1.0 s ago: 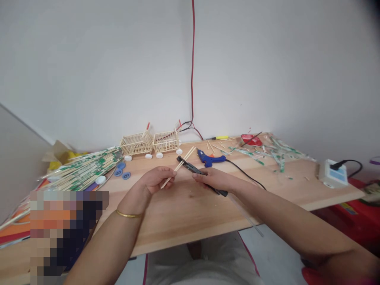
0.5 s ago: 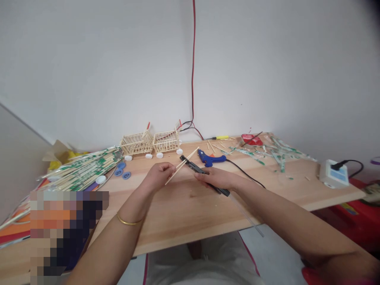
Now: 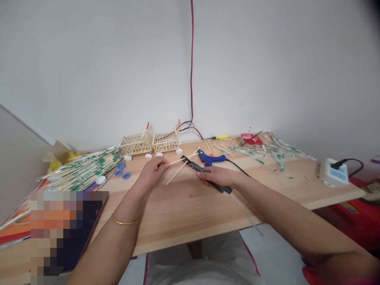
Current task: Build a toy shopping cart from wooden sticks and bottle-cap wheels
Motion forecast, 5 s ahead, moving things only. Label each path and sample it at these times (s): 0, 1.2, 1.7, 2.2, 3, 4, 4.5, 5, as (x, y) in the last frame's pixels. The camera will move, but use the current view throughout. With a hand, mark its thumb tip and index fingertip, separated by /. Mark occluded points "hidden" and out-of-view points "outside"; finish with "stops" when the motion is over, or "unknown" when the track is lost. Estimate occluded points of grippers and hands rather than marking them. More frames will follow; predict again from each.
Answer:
long wooden stick: (176, 162) (178, 169) (171, 174) (172, 176) (171, 177) stops
short wooden stick: (180, 169) (186, 162) (181, 170) (180, 172) stops
left hand: (170, 164)/(168, 169) (177, 168)/(178, 174) (219, 190)/(220, 200) (216, 184)/(224, 199) (214, 187)/(221, 201) (218, 187)/(225, 202) (217, 187)/(226, 205) (218, 189)/(225, 207)
right hand: (196, 173)/(207, 184) (187, 174)/(201, 187) (191, 167)/(200, 184) (186, 171)/(198, 185) (186, 175)/(199, 187) (193, 184)/(205, 191) (189, 180)/(205, 191) (187, 179)/(202, 190)

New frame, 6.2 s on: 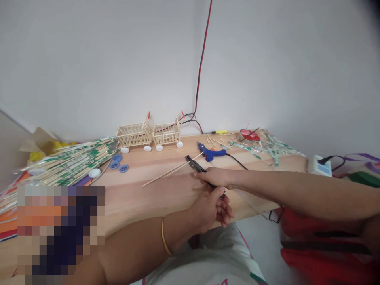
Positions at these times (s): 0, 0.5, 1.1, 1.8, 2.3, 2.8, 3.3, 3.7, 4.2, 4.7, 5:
black cutting pliers: (203, 173) (201, 171) (205, 169) (250, 160) (254, 158) (206, 175) (194, 185) stops
long wooden stick: (172, 170) (163, 174) (163, 174) (163, 174) (174, 170) (176, 152) (187, 154) (187, 149) (191, 150) (179, 152) (176, 151)
left hand: (223, 186)/(228, 201) (225, 186)/(228, 200) (227, 184)/(233, 203) (243, 209)/(237, 216) (171, 171)/(172, 173) (173, 161)/(170, 161) (181, 160)/(181, 162) (173, 158)/(173, 159) (176, 160)/(177, 161) (174, 159)/(175, 159) (172, 158)/(173, 158)
right hand: (192, 174)/(206, 184) (195, 177)/(206, 185) (200, 177)/(211, 185) (247, 168)/(258, 165) (249, 166)/(258, 163) (214, 189)/(217, 171) (186, 153)/(183, 155) (196, 143)/(193, 144) (193, 149)/(189, 150) (192, 197)/(191, 166) (203, 198)/(197, 177)

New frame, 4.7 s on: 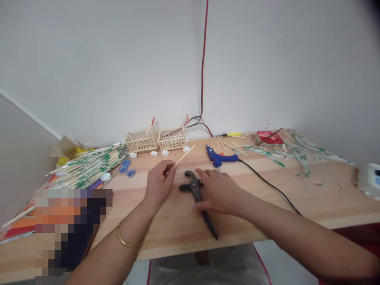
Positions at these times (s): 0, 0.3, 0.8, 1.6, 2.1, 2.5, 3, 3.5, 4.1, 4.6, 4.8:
black cutting pliers: (198, 196) (199, 193) (212, 174) (190, 179) (191, 179) (191, 178) (192, 177) (190, 179) (196, 184) (199, 187) (208, 174)
long wooden stick: (180, 159) (177, 159) (172, 158) (176, 164) (181, 164) (181, 164) (182, 165) (182, 170) (185, 173) (179, 174) (172, 168)
left hand: (176, 167)/(177, 167) (173, 166)/(175, 165) (170, 165)/(170, 169) (177, 170)/(175, 171) (176, 171)/(176, 176) (177, 171)/(178, 175) (178, 170)/(181, 172) (180, 173)/(182, 178) (181, 175)/(185, 179) (181, 175)/(182, 180) (176, 168)/(178, 169)
right hand: (194, 209)/(195, 173) (208, 211)/(202, 185) (216, 178)/(202, 175) (202, 197)/(188, 171) (202, 197)/(189, 175) (199, 193)/(190, 176) (196, 191)/(197, 185) (196, 190)/(204, 194) (190, 188)/(207, 201) (191, 189)/(205, 201) (210, 183)/(221, 189)

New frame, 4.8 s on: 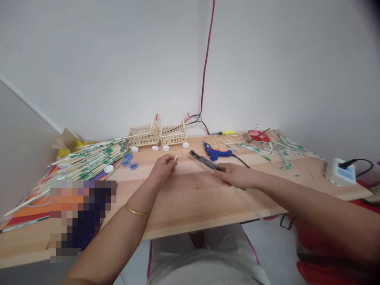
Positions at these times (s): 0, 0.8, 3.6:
black cutting pliers: (208, 163) (273, 163) (284, 166)
long wooden stick: (175, 160) (175, 171) (189, 169)
left hand: (178, 160)/(179, 161) (175, 153)/(175, 156) unknown
right hand: (209, 172)/(218, 178) (270, 167)/(279, 159) (196, 161)/(199, 159)

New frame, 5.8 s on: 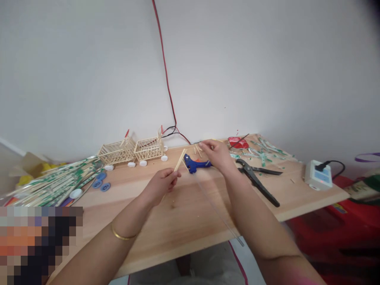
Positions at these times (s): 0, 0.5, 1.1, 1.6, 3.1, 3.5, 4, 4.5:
long wooden stick: (198, 143) (186, 152) (170, 163) (173, 171) (170, 175) (171, 174) (169, 176) hidden
pair of wooden chopsticks: (178, 165) (168, 167) (161, 167) (168, 169) (158, 163) (158, 163) (164, 164) (171, 172)
left hand: (182, 172)/(182, 177) (170, 174)/(171, 179) (170, 177)/(170, 179) (173, 184)/(172, 185) (170, 172)/(170, 172) (170, 172)/(170, 174) (168, 175)/(171, 175) (160, 180)/(164, 181)
right hand: (198, 144)/(198, 147) (207, 151)/(207, 151) (167, 162)/(167, 163) (172, 162)/(171, 159) (168, 177)/(171, 183) (168, 179)/(171, 185) (166, 183)/(167, 185) (176, 181)/(175, 184)

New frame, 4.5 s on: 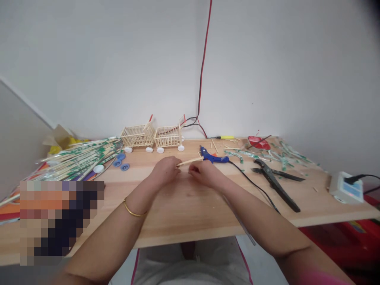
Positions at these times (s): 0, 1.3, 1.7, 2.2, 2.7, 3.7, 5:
pair of wooden chopsticks: (188, 162) (181, 166) (179, 165) (176, 162) (177, 164) (177, 163) (175, 161)
left hand: (177, 169)/(180, 170) (167, 175)/(169, 178) (166, 175)/(168, 177) (165, 173)/(166, 175) (166, 175)/(167, 177) (166, 175)/(167, 177) (164, 173)/(165, 174)
right hand: (192, 172)/(190, 174) (198, 169)/(197, 171) (199, 168)/(197, 171) (198, 166)/(196, 167) stops

